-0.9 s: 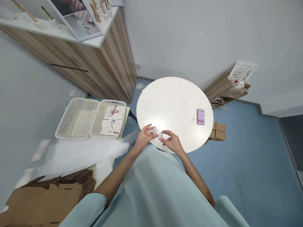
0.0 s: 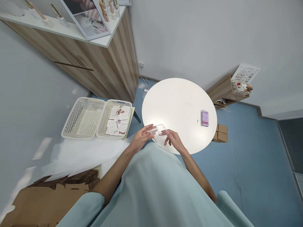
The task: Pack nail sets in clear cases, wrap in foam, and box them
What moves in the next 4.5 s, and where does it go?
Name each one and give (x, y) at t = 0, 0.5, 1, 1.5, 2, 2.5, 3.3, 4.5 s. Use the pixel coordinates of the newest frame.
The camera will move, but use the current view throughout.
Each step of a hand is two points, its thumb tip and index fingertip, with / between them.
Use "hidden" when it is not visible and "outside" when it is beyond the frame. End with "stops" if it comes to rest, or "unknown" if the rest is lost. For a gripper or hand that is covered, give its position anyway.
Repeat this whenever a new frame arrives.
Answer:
clear plastic hinged case: (159, 132) (159, 128) (159, 127) (154, 130) (155, 130) (151, 126) (155, 123) (155, 123)
left hand: (155, 135)/(154, 124) (156, 136)/(154, 124) (155, 132)/(153, 126) (151, 133)/(150, 130) (150, 135)/(151, 132) (125, 129)/(126, 125) (120, 121)/(124, 118) (156, 125)/(155, 125)
right hand: (166, 130)/(161, 133) (167, 119)/(166, 123) (164, 119)/(164, 123) (158, 125)/(158, 125) (159, 126)/(159, 126) (150, 122)/(151, 122) (141, 128)/(141, 128) (165, 127)/(166, 130)

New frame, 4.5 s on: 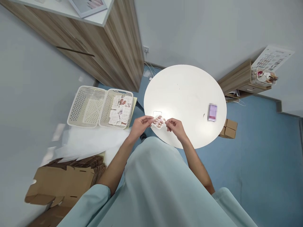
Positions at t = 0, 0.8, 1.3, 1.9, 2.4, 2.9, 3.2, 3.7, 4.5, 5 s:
clear plastic hinged case: (157, 116) (157, 116) (157, 116) (157, 116) (157, 116) (157, 116) (157, 116) (157, 116) (158, 123) (165, 121)
card of press-on nails: (159, 122) (161, 124) (160, 123) (157, 125) (156, 124) (158, 121) (159, 121) (164, 119) (167, 122) (168, 125)
left hand: (155, 119)/(154, 119) (161, 122)/(164, 115) (156, 120)/(156, 119) (151, 126)/(160, 120) (157, 125)/(158, 115) (154, 119)/(152, 114) (154, 120)/(153, 115) (152, 118)/(149, 116) (159, 122)/(157, 121) (162, 121)/(162, 119)
right hand: (165, 122)/(166, 125) (163, 131)/(164, 132) (167, 127)/(167, 130) (164, 128)/(164, 134) (159, 129)/(159, 130) (164, 125)/(164, 128) (165, 125)/(165, 127) (168, 120)/(167, 123) (168, 123)/(167, 123) (173, 126)/(172, 128)

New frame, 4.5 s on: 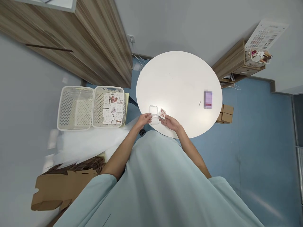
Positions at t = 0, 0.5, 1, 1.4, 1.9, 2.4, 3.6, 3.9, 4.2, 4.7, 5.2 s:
clear plastic hinged case: (154, 117) (161, 113) (166, 115) (166, 118) (163, 117) (165, 117) (152, 114) stops
card of press-on nails: (162, 114) (163, 118) (164, 118) (163, 121) (162, 119) (163, 118) (152, 113) (150, 114) stops
left hand: (154, 115)/(152, 114) (158, 113)/(158, 112) (161, 112)/(162, 111) (160, 115)/(161, 113) (157, 114)/(158, 112) (160, 112)/(161, 112) (151, 117)/(148, 114) (148, 118)/(146, 114) (148, 120)/(147, 116) (125, 133)/(125, 130) (101, 145)/(99, 141)
right hand: (164, 115)/(163, 115) (169, 117)/(168, 120) (168, 119)/(168, 121) (170, 111)/(169, 113) (171, 113)/(166, 111) (167, 121)/(167, 114) (155, 116)/(157, 115) (152, 117)/(154, 116) (153, 118)/(155, 117) (137, 123)/(139, 122) (116, 137)/(116, 135)

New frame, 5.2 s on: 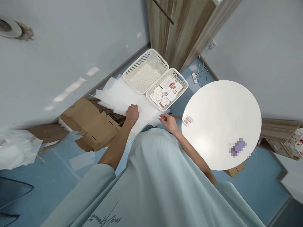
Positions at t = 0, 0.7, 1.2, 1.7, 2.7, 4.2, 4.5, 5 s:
white foam sheet: (140, 110) (142, 111) (171, 109) (217, 127) (237, 142) (229, 138) (224, 133) (218, 130)
left hand: (138, 111)/(138, 107) (139, 111)/(140, 110) (175, 124)/(176, 122) (207, 149)/(209, 150) (227, 148)/(221, 142) (216, 150)/(212, 145) (212, 143)/(208, 141) (210, 140)/(205, 139)
right hand: (159, 118)/(159, 117) (161, 117)/(160, 116) (186, 124)/(189, 108) (221, 148)/(222, 138) (232, 157)/(225, 155) (239, 138)/(235, 138) (237, 127)/(232, 128) (208, 140)/(204, 141)

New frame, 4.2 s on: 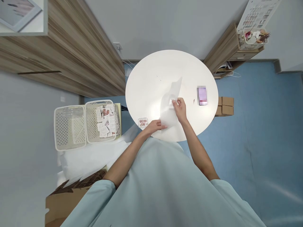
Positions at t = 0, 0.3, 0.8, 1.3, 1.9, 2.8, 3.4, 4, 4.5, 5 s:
white foam sheet: (169, 107) (170, 104) (169, 104) (173, 108) (166, 109) (167, 114) (152, 108) (152, 106) stops
left hand: (168, 127)/(168, 124) (167, 122)/(167, 122) (169, 119)/(167, 121) (166, 117)/(164, 114) (161, 118)/(159, 118) unknown
right hand: (173, 100)/(175, 102) (171, 90)/(174, 93) (170, 119)/(171, 122) (173, 128)/(176, 131) (171, 133)/(173, 133) (176, 120)/(175, 120) (154, 98)/(155, 99) (155, 94)/(155, 96) (154, 94)/(157, 95) (158, 131)/(155, 123)

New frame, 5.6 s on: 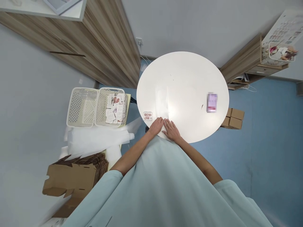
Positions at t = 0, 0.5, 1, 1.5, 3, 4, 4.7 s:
white foam sheet: (162, 104) (162, 104) (162, 104) (167, 122) (138, 140) (171, 137) (186, 138)
left hand: (161, 124)/(164, 123) (161, 123)/(163, 125) (164, 122)/(165, 123) (165, 124)/(165, 126) (129, 132)/(133, 129) (169, 134)/(170, 131) (185, 138)/(182, 134)
right hand: (162, 131)/(162, 121) (165, 127)/(163, 121) (166, 121)/(163, 122) (170, 124)/(171, 125) (148, 137)/(151, 136) (178, 137)/(176, 134) (190, 139)/(186, 138)

